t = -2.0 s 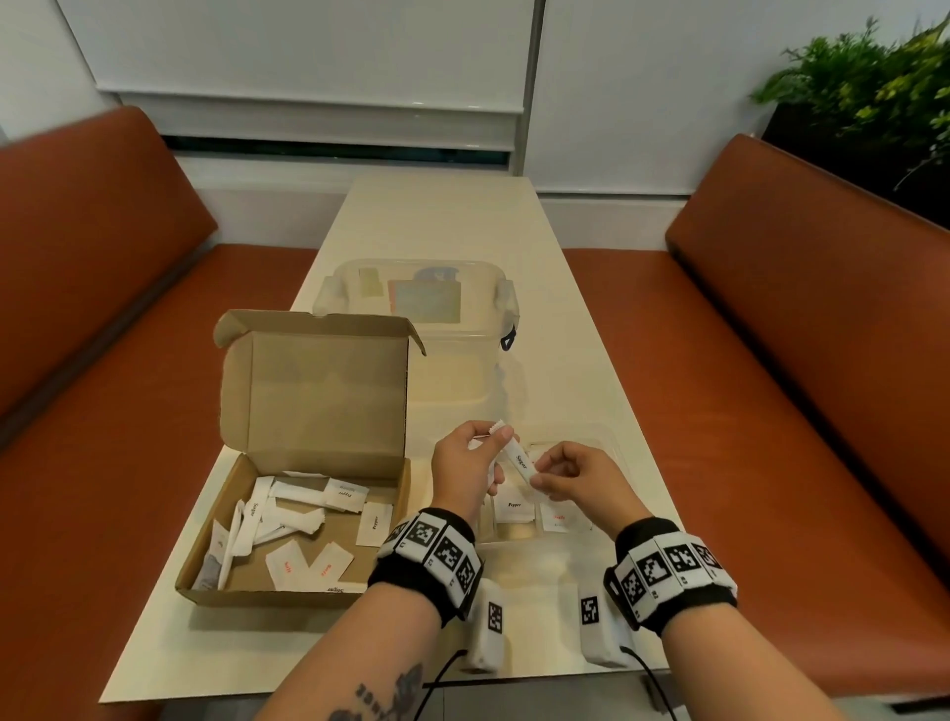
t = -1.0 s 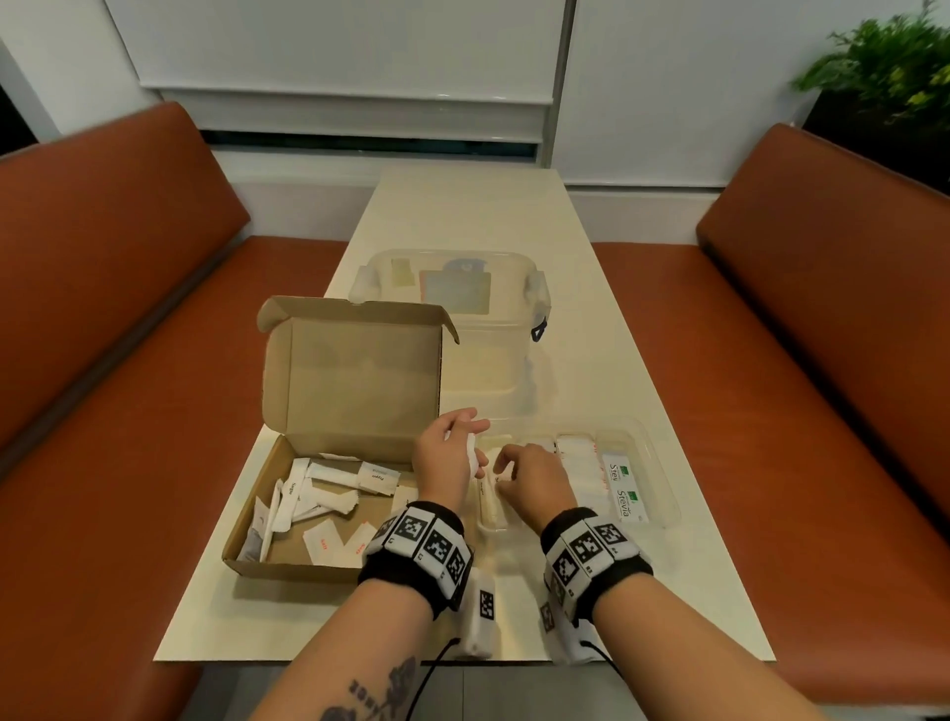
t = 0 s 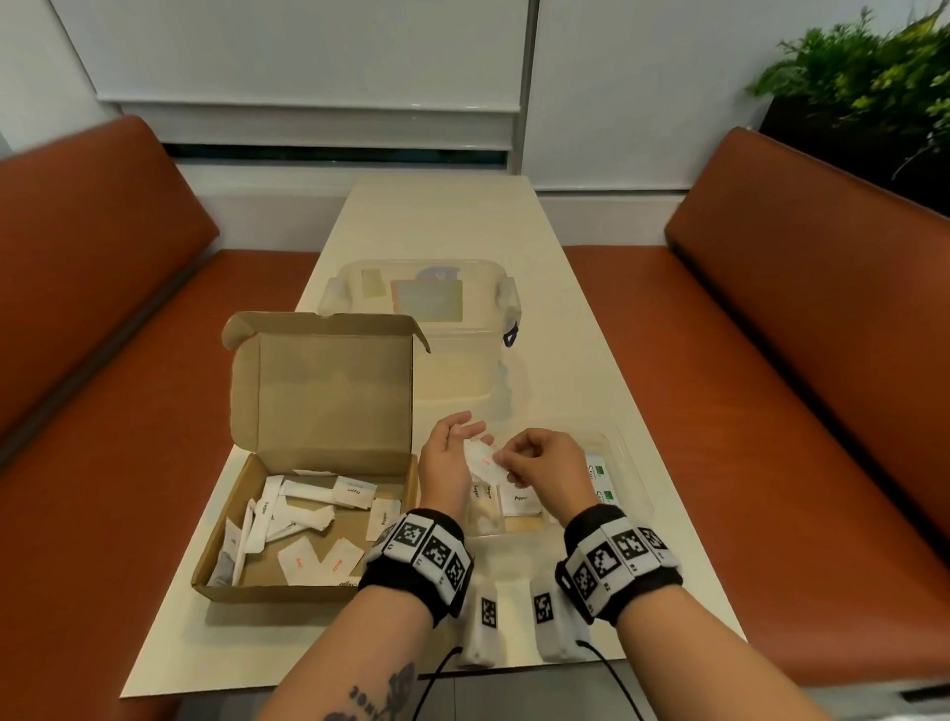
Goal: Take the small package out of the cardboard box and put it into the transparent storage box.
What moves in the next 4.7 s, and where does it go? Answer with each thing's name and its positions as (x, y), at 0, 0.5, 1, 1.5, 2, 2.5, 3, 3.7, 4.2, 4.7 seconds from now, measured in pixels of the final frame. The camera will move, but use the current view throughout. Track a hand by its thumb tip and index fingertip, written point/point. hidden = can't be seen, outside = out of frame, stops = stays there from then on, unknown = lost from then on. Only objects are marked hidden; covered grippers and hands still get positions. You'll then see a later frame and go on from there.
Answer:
small white sachet: (484, 462) (525, 450) (543, 452) (557, 497) (555, 501) (563, 506) hidden hidden hidden hidden
small white sachet: hidden hidden hidden (493, 481) (497, 475) (515, 470) (564, 494) (555, 513) hidden hidden
left hand: (458, 429)/(472, 415) (515, 437)/(517, 442) (509, 442)/(518, 449) (493, 447)/(503, 433) (496, 444)/(505, 427) (513, 428)/(521, 408) (571, 518)/(550, 516) (554, 545)/(551, 534) (556, 514)/(542, 503) (255, 463)/(254, 464)
right hand: (498, 457)/(503, 459) (535, 432)/(542, 428) (552, 443)/(549, 439) (558, 499)/(558, 499) (574, 505)/(574, 498) (516, 467)/(520, 459) (574, 478)/(566, 484) (563, 510)/(551, 505) (535, 468)/(543, 472) (347, 529)/(354, 514)

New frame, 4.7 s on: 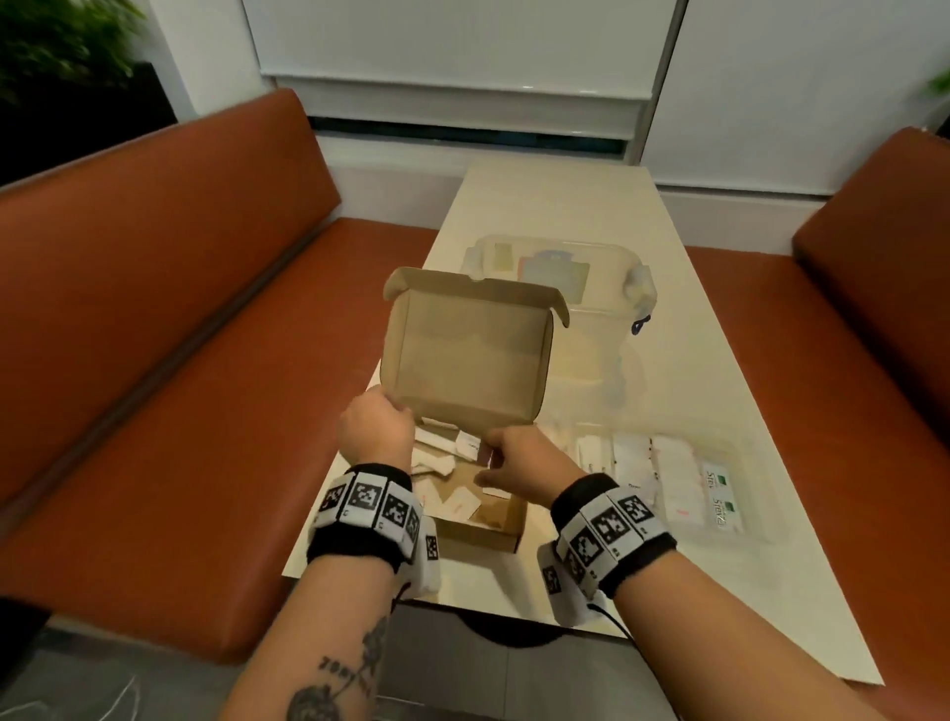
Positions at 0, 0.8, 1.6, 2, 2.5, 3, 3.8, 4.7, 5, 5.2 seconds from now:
bunch of white packets: (433, 455) (433, 455) (385, 410) (343, 425) (344, 421) (375, 414) (394, 420) (355, 414) (360, 417) (369, 413)
left hand: (399, 404)/(397, 405) (347, 445)/(349, 449) (376, 398)/(387, 404) (328, 406)/(340, 418) (331, 406)/(343, 416) (364, 409)/(378, 408) (385, 399)/(400, 400) (353, 400)/(352, 405) (358, 402)/(357, 407) (368, 399)/(368, 406)
right hand: (475, 477)/(480, 465) (463, 508)/(460, 511) (391, 429)/(404, 400) (391, 464)/(386, 433) (404, 462)/(405, 444) (406, 388)/(415, 391) (413, 396)/(413, 396) (424, 465)/(428, 441) (425, 475)/(433, 459) (429, 470)/(437, 457)

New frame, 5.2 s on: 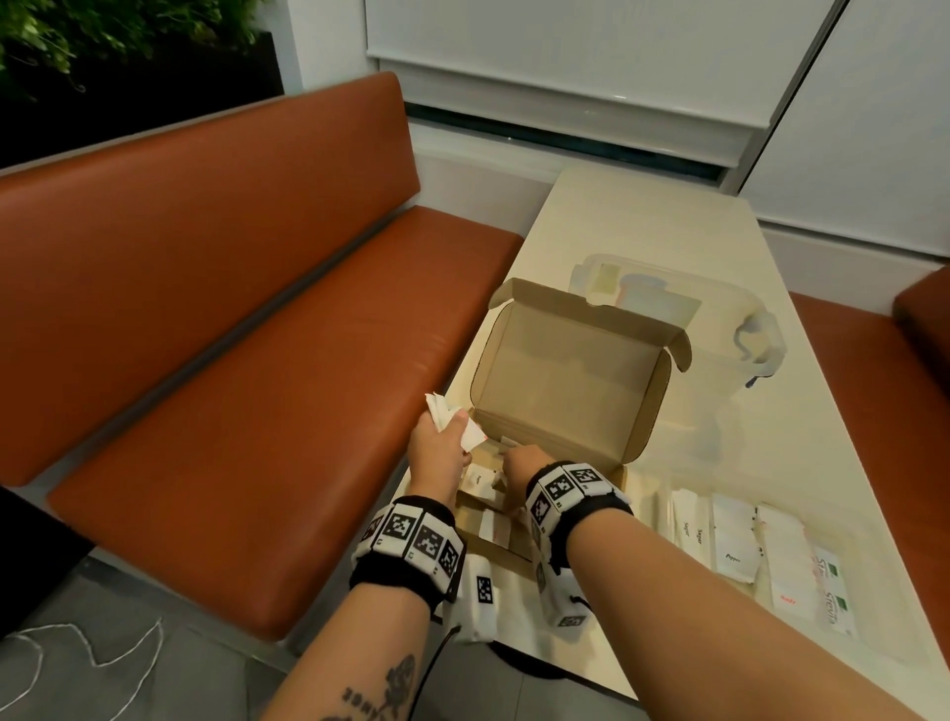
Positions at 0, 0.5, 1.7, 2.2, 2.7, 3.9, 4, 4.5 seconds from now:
bunch of white packets: (456, 422) (458, 420) (683, 468) (726, 474) (715, 461) (678, 472) (679, 472) (685, 455)
white sugar stick packet: hidden hidden (745, 521) (833, 495) (805, 482) (702, 534) stops
left hand: (460, 410)/(460, 417) (462, 409)/(463, 414) (717, 459)/(696, 459) (753, 473)/(749, 488) (750, 474)/(739, 480) (688, 452)/(694, 449) stops
right hand: (507, 492)/(514, 479) (508, 495)/(516, 482) (709, 521)/(719, 513) (805, 479)/(815, 485) (783, 481)/(805, 476) (689, 539)/(687, 497) (688, 543)/(687, 498) (695, 482)/(718, 481)

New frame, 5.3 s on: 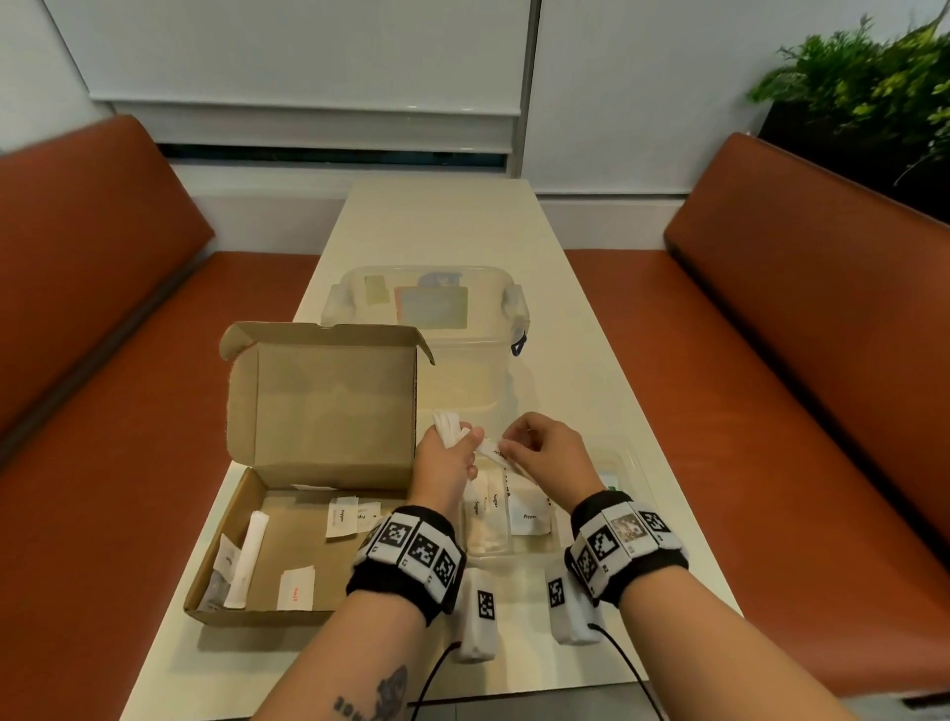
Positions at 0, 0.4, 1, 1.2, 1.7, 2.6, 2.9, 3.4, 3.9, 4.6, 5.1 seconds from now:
bunch of white packets: (451, 433) (466, 434) (447, 431) (450, 442) (453, 449) (459, 450) (447, 436) (469, 430) (442, 426) (462, 446) (468, 445)
white sugar stick packet: (491, 450) (513, 436) (495, 486) (485, 498) (485, 512) hidden hidden hidden hidden hidden hidden
white sugar stick packet: hidden hidden hidden hidden hidden (472, 460) (484, 430) (510, 419) (474, 498) (479, 509) hidden
left hand: (477, 432)/(472, 432) (494, 442)/(486, 440) (461, 418)/(464, 420) (459, 421)/(464, 420) (458, 421)/(462, 421) (451, 428)/(466, 425) (452, 424)/(464, 416) (497, 431)/(497, 436) (453, 416)/(466, 415) (463, 421)/(476, 418) (463, 420)/(485, 419)
right hand: (498, 445)/(505, 443) (525, 417)/(547, 399) (503, 480)/(506, 472) (500, 482)/(491, 476) (495, 489)/(477, 456) (486, 439)/(492, 456) (502, 442)/(505, 440) (511, 409)/(525, 417) (490, 498)/(496, 482) (490, 492)/(487, 473) (492, 443)/(493, 448)

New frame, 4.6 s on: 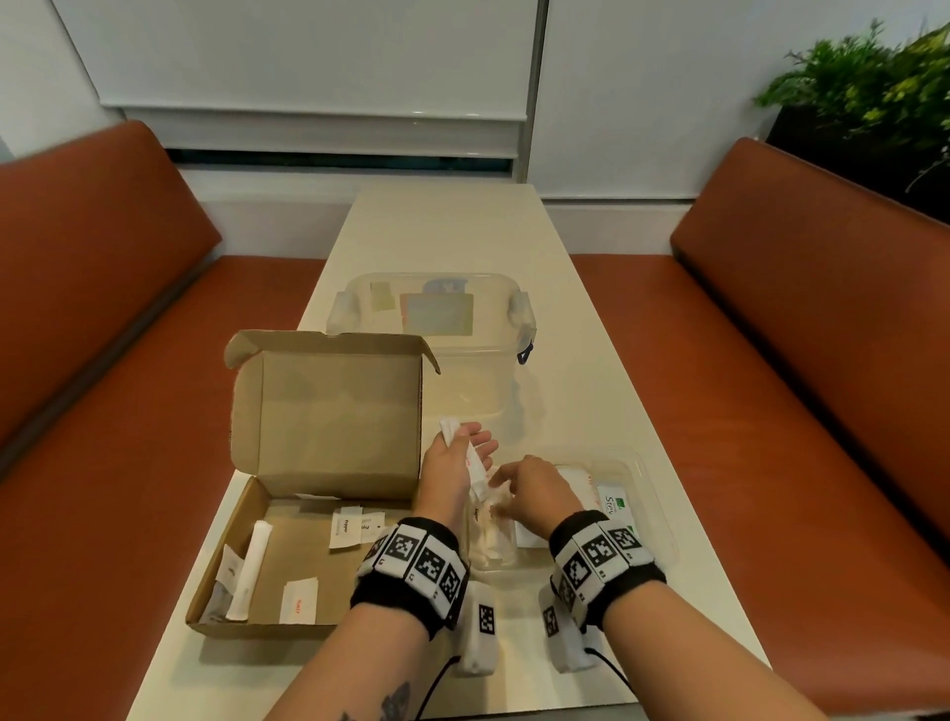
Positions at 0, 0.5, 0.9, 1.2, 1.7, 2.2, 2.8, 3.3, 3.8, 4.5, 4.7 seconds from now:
bunch of white packets: (468, 456) (473, 456) (478, 447) (503, 437) (535, 441) (512, 466) (512, 473) (513, 471) hidden hidden hidden
small white sachet: hidden hidden (500, 456) (547, 466) (580, 456) (582, 531) (575, 534) (581, 542) hidden hidden hidden
white sugar stick packet: hidden hidden hidden hidden hidden hidden hidden (521, 478) (512, 449) (531, 441) (529, 429)
left hand: (469, 430)/(481, 427) (469, 430)/(491, 429) (476, 428)/(493, 433) (524, 432)/(531, 436) (566, 450)/(566, 453) (514, 431)/(537, 444) (512, 437)/(536, 448) (512, 438)/(537, 446) (481, 432)/(496, 436) (495, 447)/(493, 445) (512, 456)/(507, 456)
right hand: (496, 503)/(492, 483) (497, 454)/(499, 459) (506, 462)/(513, 459) (562, 464)/(541, 447) (583, 456)/(592, 451) (587, 521)/(576, 521) (587, 548)/(592, 542) (533, 473)/(535, 492) (528, 462)/(530, 460) (546, 438)/(556, 425) (531, 428)/(543, 420)

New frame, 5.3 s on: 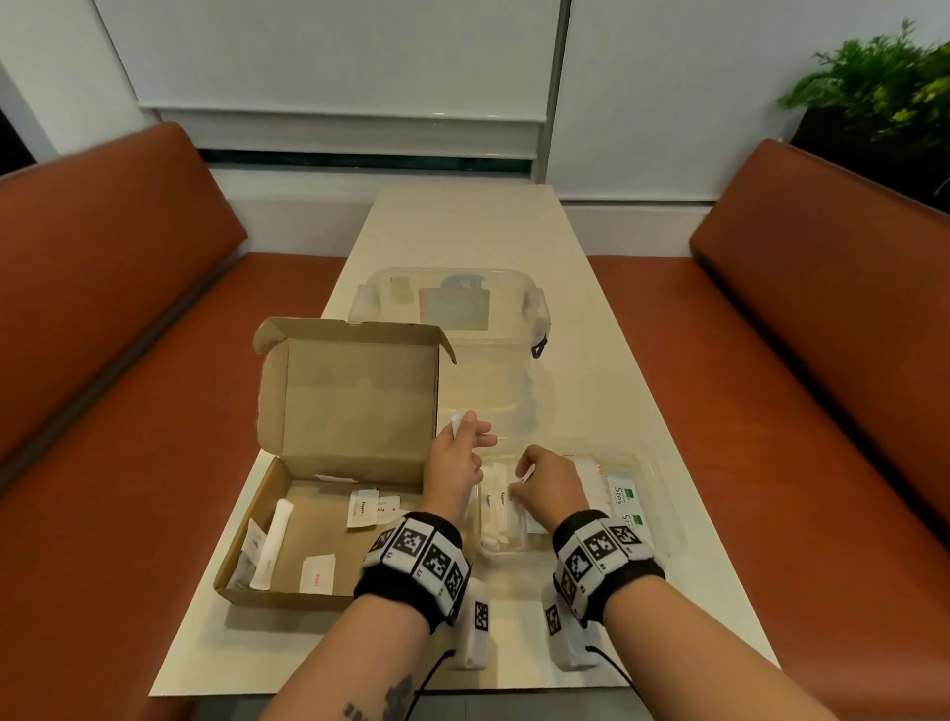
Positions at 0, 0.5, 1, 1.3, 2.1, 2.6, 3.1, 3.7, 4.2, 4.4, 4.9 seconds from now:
white sugar stick packet: (457, 428) (477, 457) (522, 433) (522, 437) (492, 498) (492, 507) hidden hidden hidden hidden hidden
left hand: (468, 412)/(488, 428) (461, 412)/(493, 421) (509, 434)/(507, 435) (510, 434)/(503, 446) (463, 469)/(469, 457) (466, 466)/(469, 458) (356, 441)/(348, 450) (254, 503)/(242, 515) (241, 508)/(237, 513) (242, 511)/(239, 516) (249, 505)/(238, 514)
right hand: (520, 487)/(518, 474) (508, 464)/(509, 467) (539, 422)/(543, 418) (524, 431)/(533, 438) (509, 494)/(505, 475) (504, 507)/(501, 480) (400, 464)/(403, 460) (250, 527)/(263, 523) (234, 559)/(235, 559) (239, 563)/(241, 564) (240, 542)/(244, 546)

